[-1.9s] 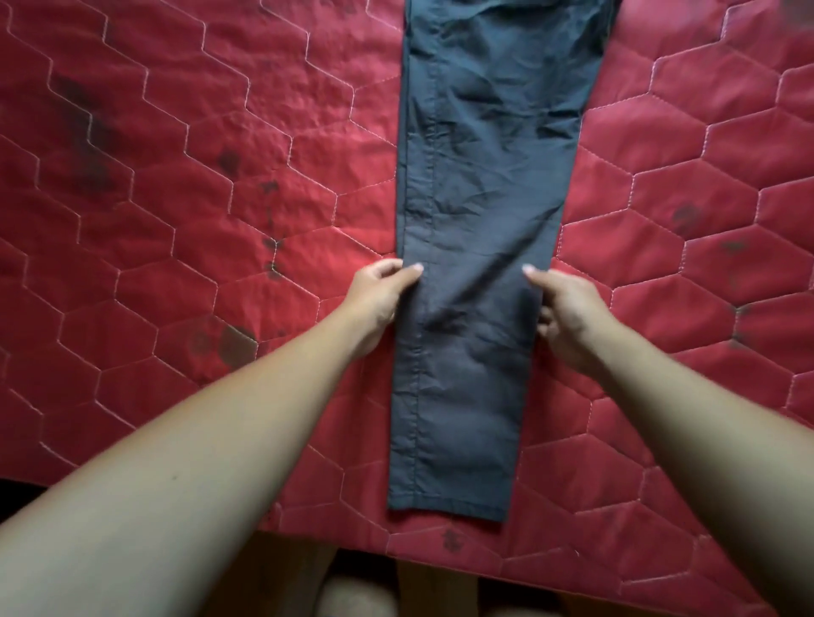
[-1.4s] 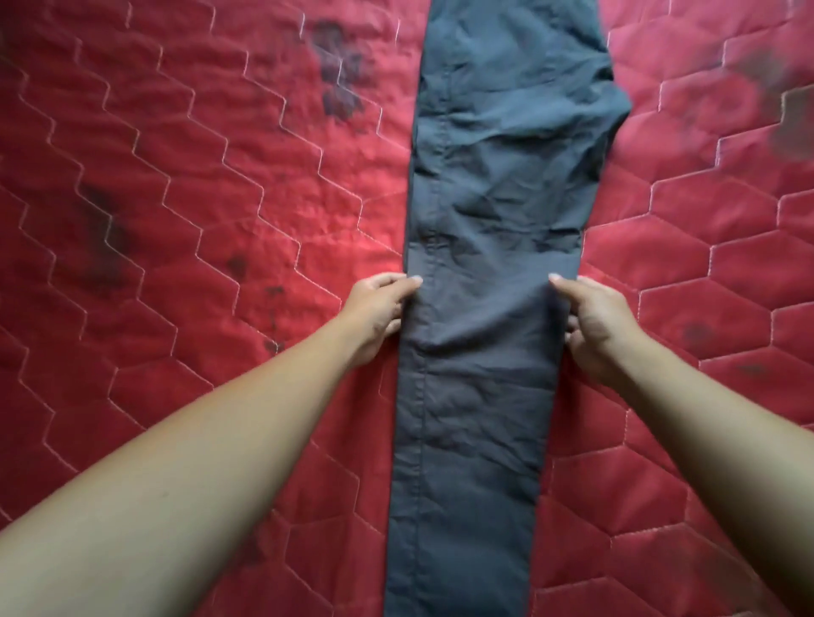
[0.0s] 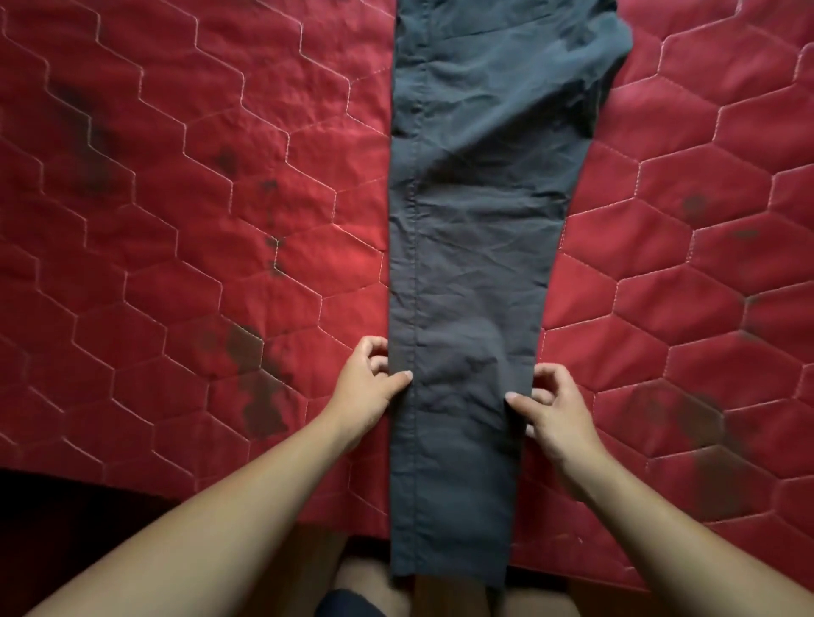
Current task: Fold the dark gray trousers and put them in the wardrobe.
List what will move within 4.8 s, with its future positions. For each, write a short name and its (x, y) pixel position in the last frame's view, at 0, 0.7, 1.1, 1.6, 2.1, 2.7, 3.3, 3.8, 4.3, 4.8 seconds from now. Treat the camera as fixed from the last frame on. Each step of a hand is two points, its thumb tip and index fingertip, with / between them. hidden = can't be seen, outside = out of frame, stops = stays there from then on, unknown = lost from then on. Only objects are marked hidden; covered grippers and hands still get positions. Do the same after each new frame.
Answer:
dark gray trousers: (481, 235) (485, 209) (485, 209) (485, 209) (485, 209) (485, 209) (485, 209) (485, 209) (485, 209) (470, 362)
left hand: (409, 377)/(396, 356) (460, 193)/(452, 138) (476, 93)/(465, 30) (479, 6)/outside outside (452, 187)/(443, 137) (424, 402)/(427, 354) (428, 520)/(416, 459) (409, 523)/(413, 495) (398, 575)/(411, 577)
right hand: (507, 398)/(519, 379) (481, 171)/(501, 113) (490, 83)/(508, 23) (501, 3)/outside outside (488, 210)/(507, 157) (467, 400)/(487, 350) (465, 531)/(496, 465) (473, 542)/(483, 499) (501, 588)/(490, 587)

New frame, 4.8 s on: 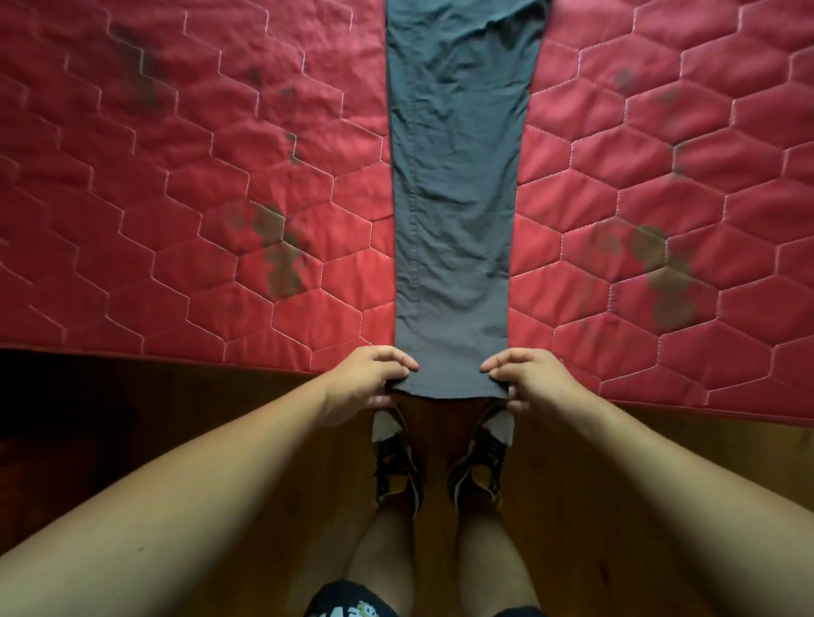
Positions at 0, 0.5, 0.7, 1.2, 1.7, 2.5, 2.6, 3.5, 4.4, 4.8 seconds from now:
dark gray trousers: (455, 172) (466, 59) (466, 59) (446, 71) (449, 72) (455, 79) (454, 70) (456, 72) outside (460, 36)
left hand: (406, 374)/(418, 370) (376, 203)/(378, 207) (405, 236)/(394, 228) (398, 271)/(393, 273) (413, 248)/(408, 226) (409, 229)/(412, 211) (406, 233)/(411, 211) (412, 197)/(414, 195) (408, 133)/(402, 135) (414, 206)/(419, 203)
right hand: (494, 379)/(485, 375) (538, 198)/(537, 223) (505, 250)/(515, 246) (486, 251)/(494, 256) (475, 253)/(486, 228) (478, 201)/(480, 198) (469, 197)/(476, 197) (484, 195)/(487, 185) (474, 158)/(471, 161) (484, 210)/(481, 204)

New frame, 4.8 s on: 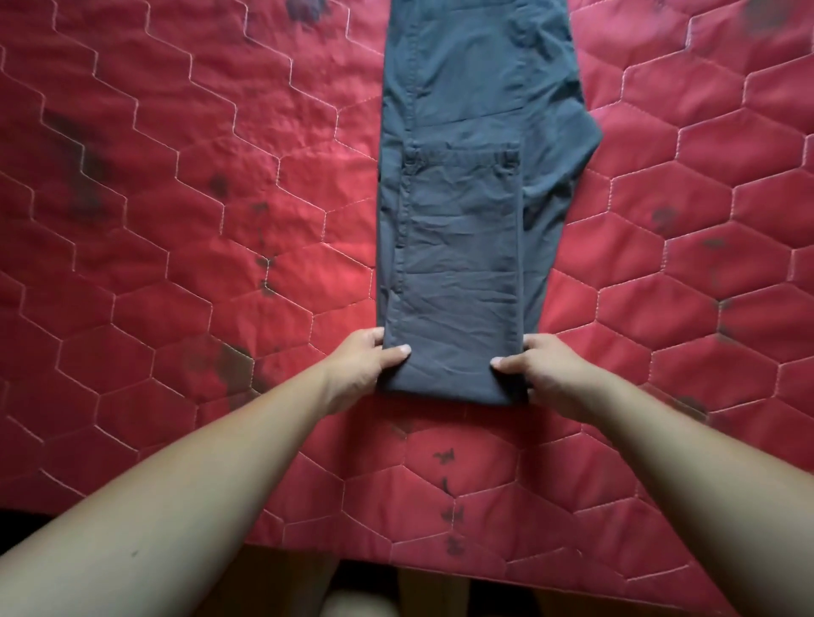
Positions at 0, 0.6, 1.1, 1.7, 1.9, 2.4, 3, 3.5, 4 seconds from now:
dark gray trousers: (471, 197) (465, 238) (463, 202) (474, 209) (476, 210) (477, 257) (468, 246) (469, 238) (470, 237)
left hand: (408, 357)/(415, 346) (413, 323)/(419, 322) (389, 121)/(390, 106) (407, 263)/(407, 257) (410, 328)/(414, 326) (410, 366)/(414, 372) (398, 127)/(401, 115) (397, 95)/(402, 83) (437, 109)/(426, 60)
right hand: (492, 367)/(488, 358) (485, 324)/(480, 329) (491, 103)/(488, 114) (481, 283)/(481, 280) (478, 347)/(476, 339) (476, 378)/(469, 376) (482, 121)/(472, 119) (497, 84)/(496, 85) (463, 109)/(479, 58)

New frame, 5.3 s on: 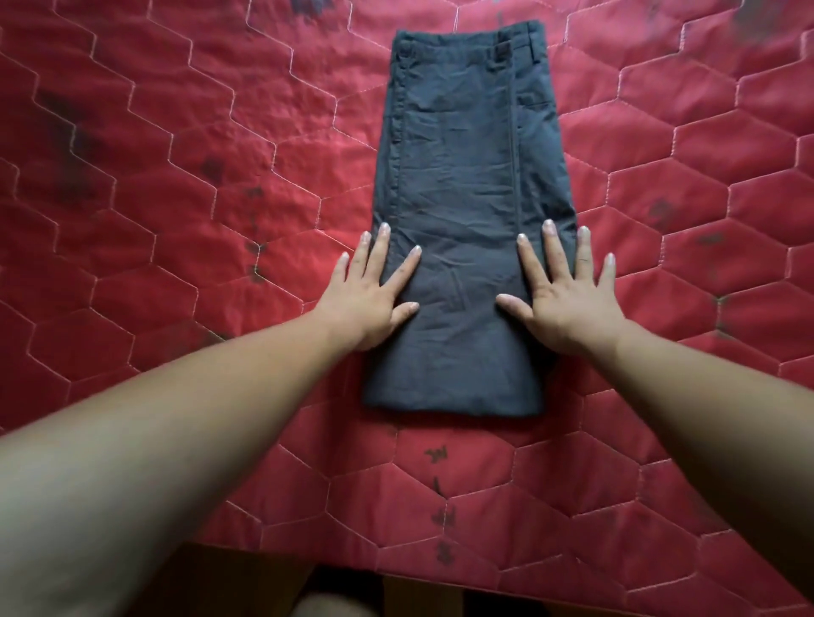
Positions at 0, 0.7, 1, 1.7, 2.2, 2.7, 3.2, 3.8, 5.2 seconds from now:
dark gray trousers: (468, 229) (467, 226) (471, 222) (474, 166) (481, 187) (461, 289) (463, 272) (470, 250) (471, 260)
left hand: (416, 300)/(413, 243) (377, 410)/(397, 353) (358, 375)/(381, 338) (395, 219)/(386, 208) (406, 254)/(397, 246) (386, 364)/(388, 348) (393, 274)/(389, 264) (398, 199)/(367, 162) (436, 203)/(420, 148)
right hand: (501, 291)/(526, 237) (508, 428)/(492, 369) (549, 378)/(536, 355) (530, 237)/(512, 242) (529, 246)/(524, 264) (517, 343)/(514, 363) (523, 269)/(517, 283) (534, 196)/(560, 181) (483, 200)/(508, 146)

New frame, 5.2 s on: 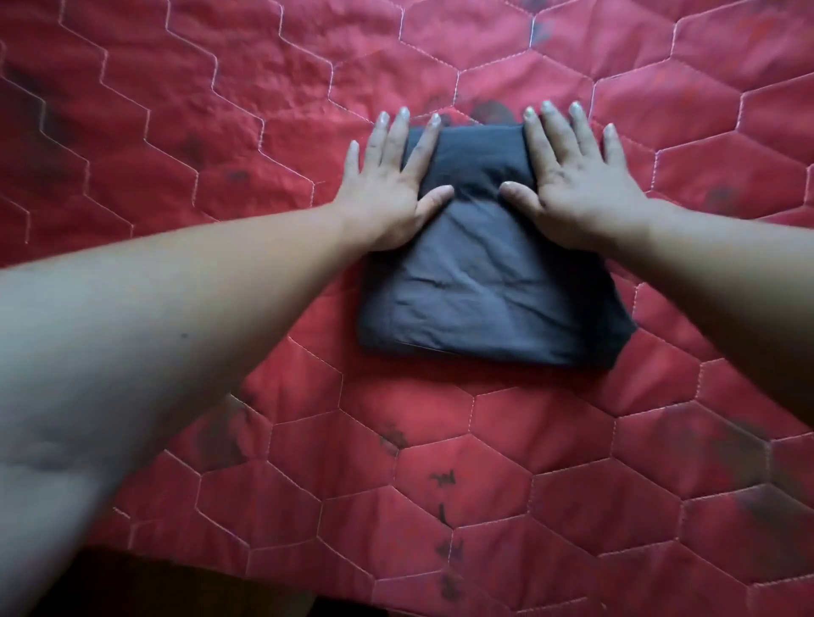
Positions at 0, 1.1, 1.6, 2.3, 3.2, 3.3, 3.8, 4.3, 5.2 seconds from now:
dark gray trousers: (486, 254) outside (474, 250) (474, 250) (474, 250) (472, 256) (478, 317) (524, 521) hidden
left hand: (446, 188)/(429, 123) (395, 111)/(411, 64) (435, 303)/(428, 246) (444, 216)/(430, 155) (379, 257)/(377, 236) (378, 245)/(380, 226) (395, 325)/(420, 273) (165, 568)/(251, 249) unknown
right hand: (502, 185)/(534, 119) (665, 54)/(685, 12) (476, 300)/(496, 243) (481, 211)/(500, 147) (540, 276)/(547, 242) (544, 268)/(545, 237) (533, 331)/(517, 285) outside/(760, 252) unknown

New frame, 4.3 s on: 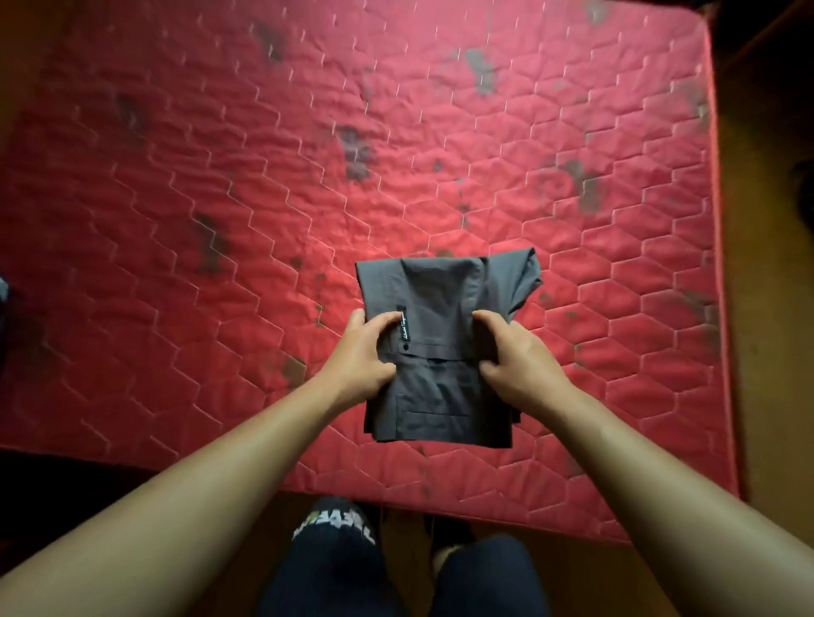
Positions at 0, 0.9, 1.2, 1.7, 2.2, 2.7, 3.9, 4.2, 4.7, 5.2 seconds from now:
dark gray trousers: (443, 347) (99, 598) outside outside hidden hidden hidden hidden hidden hidden
left hand: (388, 364)/(399, 314) outside outside unknown
right hand: (487, 364)/(475, 317) (217, 538)/(111, 428) outside unknown

